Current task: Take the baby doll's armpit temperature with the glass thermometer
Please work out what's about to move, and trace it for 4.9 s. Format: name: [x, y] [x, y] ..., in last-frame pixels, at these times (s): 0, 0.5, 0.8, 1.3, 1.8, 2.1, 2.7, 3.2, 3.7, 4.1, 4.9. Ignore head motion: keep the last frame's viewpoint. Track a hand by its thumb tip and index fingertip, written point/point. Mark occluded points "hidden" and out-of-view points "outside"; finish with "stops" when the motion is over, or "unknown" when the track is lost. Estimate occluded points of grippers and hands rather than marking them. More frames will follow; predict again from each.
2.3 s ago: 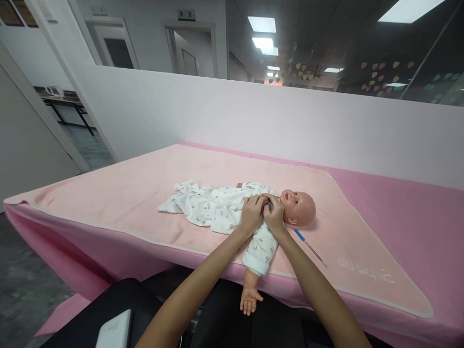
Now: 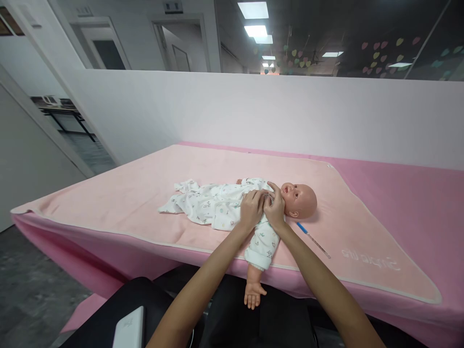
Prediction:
left hand: [263, 197]/[266, 194] [251, 199]/[253, 195] [249, 202]/[251, 198] [250, 202]/[252, 201] [249, 201]/[252, 199] [249, 201]/[250, 201] [249, 200]/[250, 198] [249, 201]/[250, 200] [249, 202]/[249, 201] [249, 201]/[250, 201] [232, 205]/[235, 204]
right hand: [268, 198]/[268, 181] [271, 195]/[271, 183] [266, 199]/[256, 194] [257, 201]/[252, 199] [257, 199]/[252, 199] [256, 200]/[251, 201] [254, 200]/[251, 198] [254, 200]/[252, 201] stops

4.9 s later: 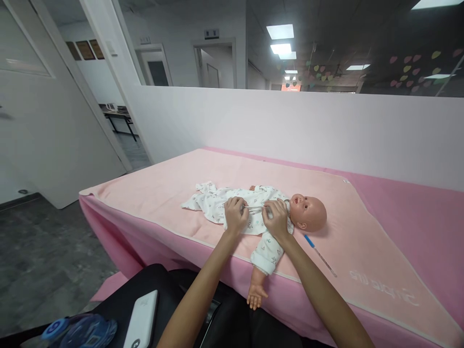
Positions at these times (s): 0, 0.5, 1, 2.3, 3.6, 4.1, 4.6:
left hand: [244, 209]/[247, 209] [242, 206]/[247, 205] [244, 208]/[247, 207] [242, 206]/[244, 207] [240, 203]/[244, 201] [268, 202]/[271, 203] [266, 198]/[265, 202]
right hand: [265, 208]/[263, 209] [266, 208]/[263, 209] [266, 208]/[263, 209] [266, 208]/[263, 209] [272, 211]/[262, 204] [325, 266]/[323, 260] [341, 261]/[337, 262]

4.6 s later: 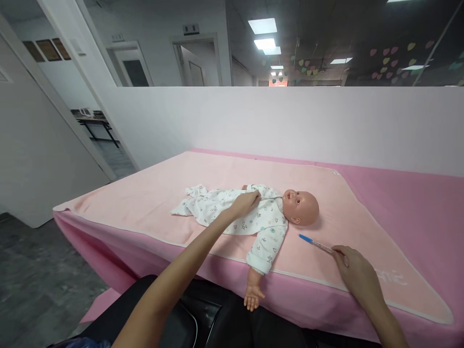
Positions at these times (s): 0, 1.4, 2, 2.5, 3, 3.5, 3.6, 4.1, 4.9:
left hand: [259, 196]/[258, 200] [266, 180]/[268, 181] [242, 184]/[246, 184] [231, 193]/[229, 195] [261, 185]/[259, 187] [263, 186]/[256, 193] stops
right hand: [336, 251]/[332, 252] [273, 189]/[273, 191] [281, 194]/[279, 199] [290, 196]/[287, 196] [305, 191]/[300, 192] [314, 189]/[311, 186] [310, 190]/[305, 192] [310, 192]/[310, 184] [308, 192]/[304, 198]

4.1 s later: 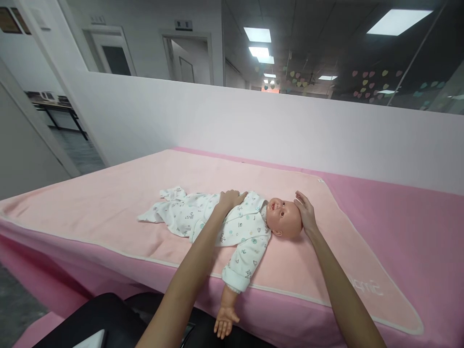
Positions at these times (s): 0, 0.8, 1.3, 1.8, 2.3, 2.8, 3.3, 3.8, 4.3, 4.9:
left hand: [247, 193]/[240, 201] [247, 193]/[239, 200] [247, 193]/[239, 200] [247, 193]/[239, 201] [247, 193]/[239, 200] [247, 193]/[240, 201] [247, 193]/[240, 201] [250, 191]/[252, 191] [253, 195]/[254, 200] unknown
right hand: [295, 200]/[296, 192] [293, 200]/[288, 207] [293, 200]/[288, 204] [293, 200]/[287, 202] [293, 200]/[287, 202] [293, 199]/[287, 201] [294, 200]/[287, 201] [294, 200]/[289, 202] [257, 203]/[255, 205] [281, 172]/[279, 178]

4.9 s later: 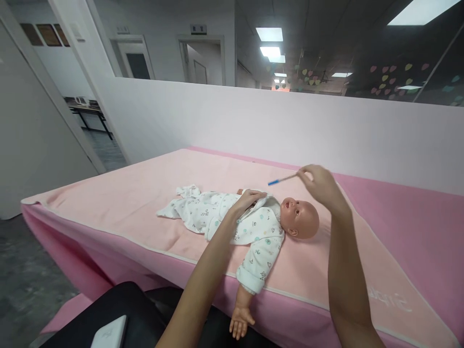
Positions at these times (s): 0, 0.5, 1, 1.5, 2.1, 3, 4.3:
glass thermometer with blue tip: [286, 178] [284, 167] [310, 255] stops
right hand: [298, 172]/[295, 178] [316, 167]/[306, 168] [326, 264]/[320, 261] [268, 214]/[263, 205] [269, 211]/[267, 204] stops

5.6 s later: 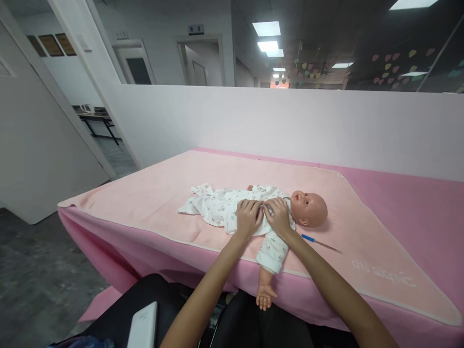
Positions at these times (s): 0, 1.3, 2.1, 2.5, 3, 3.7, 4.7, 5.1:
left hand: [261, 208]/[264, 203] [259, 209]/[263, 207] [262, 208]/[264, 206] [263, 208]/[263, 206] [239, 206]/[241, 201] [246, 210]/[251, 205] [245, 209]/[248, 205] [247, 209]/[247, 208]
right hand: [266, 206]/[262, 207] [267, 206]/[262, 205] [268, 206]/[264, 207] [268, 206]/[264, 206] [263, 210]/[257, 209] [250, 206]/[248, 209] stops

